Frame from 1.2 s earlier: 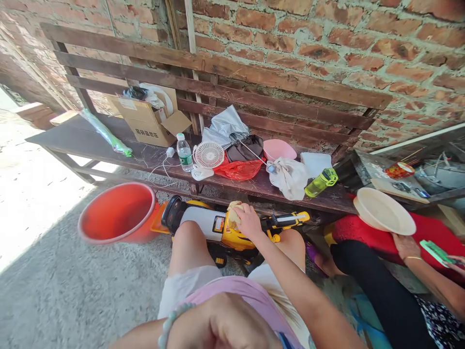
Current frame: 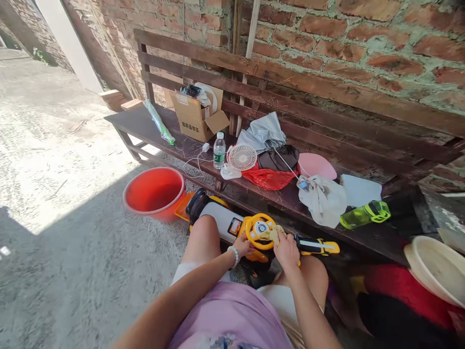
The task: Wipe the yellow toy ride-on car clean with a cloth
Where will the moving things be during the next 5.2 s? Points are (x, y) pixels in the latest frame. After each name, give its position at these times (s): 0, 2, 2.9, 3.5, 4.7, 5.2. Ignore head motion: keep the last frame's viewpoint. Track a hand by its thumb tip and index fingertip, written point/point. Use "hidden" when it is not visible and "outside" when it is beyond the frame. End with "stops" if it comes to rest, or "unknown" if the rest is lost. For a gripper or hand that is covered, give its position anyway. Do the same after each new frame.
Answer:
yellow patterned cloth: (277, 234) (253, 251) (253, 258) (253, 263) (265, 212) (265, 239)
left hand: (256, 241)/(254, 240) (239, 248)/(238, 246) (241, 246)/(242, 230) (239, 251)/(250, 236) stops
right hand: (277, 241)/(278, 232) (257, 251)/(256, 243) unknown

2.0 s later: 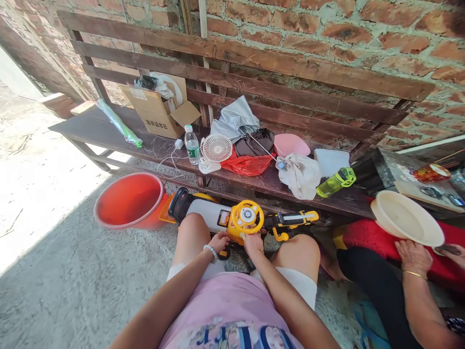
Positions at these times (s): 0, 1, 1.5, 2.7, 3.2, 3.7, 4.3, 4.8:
yellow patterned cloth: (244, 238) (245, 244) (246, 249) (249, 199) (253, 225) (251, 199) (252, 223) (249, 198)
left hand: (230, 238)/(229, 236) (231, 236)/(231, 221) (230, 241)/(239, 224) stops

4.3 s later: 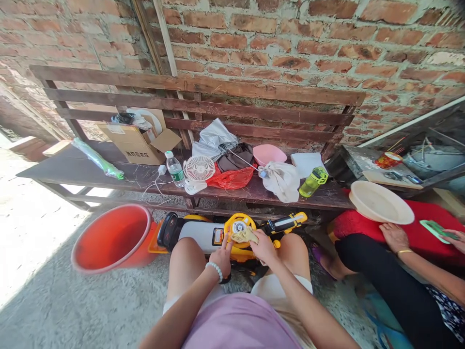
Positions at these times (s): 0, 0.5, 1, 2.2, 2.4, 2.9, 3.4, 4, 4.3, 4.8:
yellow patterned cloth: (246, 236) (239, 211) (251, 243) (255, 237) (246, 244) (273, 214) (273, 221) (284, 218) (275, 218) (288, 217)
left hand: (225, 262)/(232, 241) (223, 262)/(233, 238) (226, 261)/(231, 239) (231, 249)/(231, 230) (228, 250)/(232, 229) (229, 252)/(231, 230) (239, 241)/(241, 224) (240, 248)/(242, 229) stops
right hand: (253, 240)/(248, 232) (236, 216)/(240, 212) (252, 241)/(252, 239) (254, 244)/(256, 236) (249, 255)/(247, 245) (274, 223)/(272, 213) (275, 222)/(277, 221) (285, 220)/(284, 219) (279, 222)/(277, 220) (291, 221)/(290, 218)

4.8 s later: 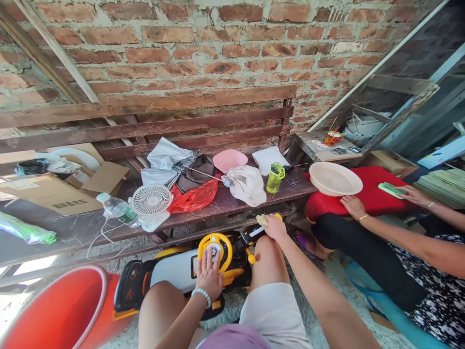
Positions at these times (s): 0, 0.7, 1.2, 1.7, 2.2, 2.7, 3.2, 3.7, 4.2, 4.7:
yellow patterned cloth: (262, 221) (266, 225) (270, 228) (256, 235) (253, 229) (246, 227) (258, 242) (254, 239) (257, 241) (248, 231)
left hand: (217, 275)/(218, 252) (219, 274)/(219, 251) (220, 274)/(219, 251) (218, 273)/(218, 251) (221, 273)/(219, 250) (219, 275)/(219, 252) (215, 283)/(220, 253) (217, 284)/(219, 253) (213, 285)/(218, 254) (213, 288)/(218, 255)
right hand: (265, 225)/(264, 221) (263, 232)/(264, 225) (272, 225)/(269, 221) (257, 241)/(253, 234) (251, 231)/(250, 225) (247, 228)/(248, 227) (254, 241)/(253, 241) (236, 241)/(235, 238) (239, 241)/(237, 241) (244, 227)/(247, 228)

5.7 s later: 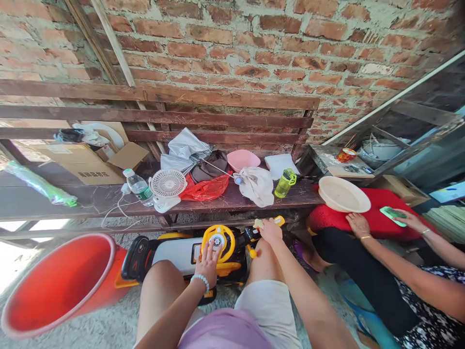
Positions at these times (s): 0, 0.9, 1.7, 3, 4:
yellow patterned cloth: (259, 224) (248, 224) (262, 231) (257, 234) (255, 226)
right hand: (261, 228)/(262, 225) (247, 226)/(249, 224) (259, 224)/(261, 221) (240, 231)/(238, 230) (254, 221)/(253, 216)

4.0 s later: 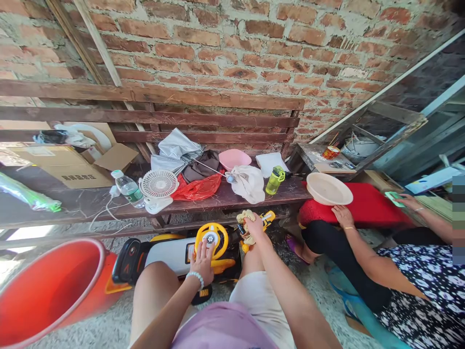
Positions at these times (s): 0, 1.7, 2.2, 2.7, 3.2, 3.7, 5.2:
yellow patterned cloth: (247, 222) (221, 247) (203, 236) (227, 252) (202, 238) (212, 241) (214, 256)
left hand: (209, 270)/(212, 244) (216, 248)/(217, 241) (207, 253)/(211, 242) (210, 257)/(217, 249) (200, 261)/(197, 247) (200, 263)/(196, 244) (206, 264)/(204, 245)
right hand: (246, 217)/(246, 213) (230, 232)/(226, 227) (231, 243)/(224, 243) (229, 245)/(229, 244) (201, 249)/(202, 237) (218, 257)/(217, 250) (215, 272)/(212, 266)

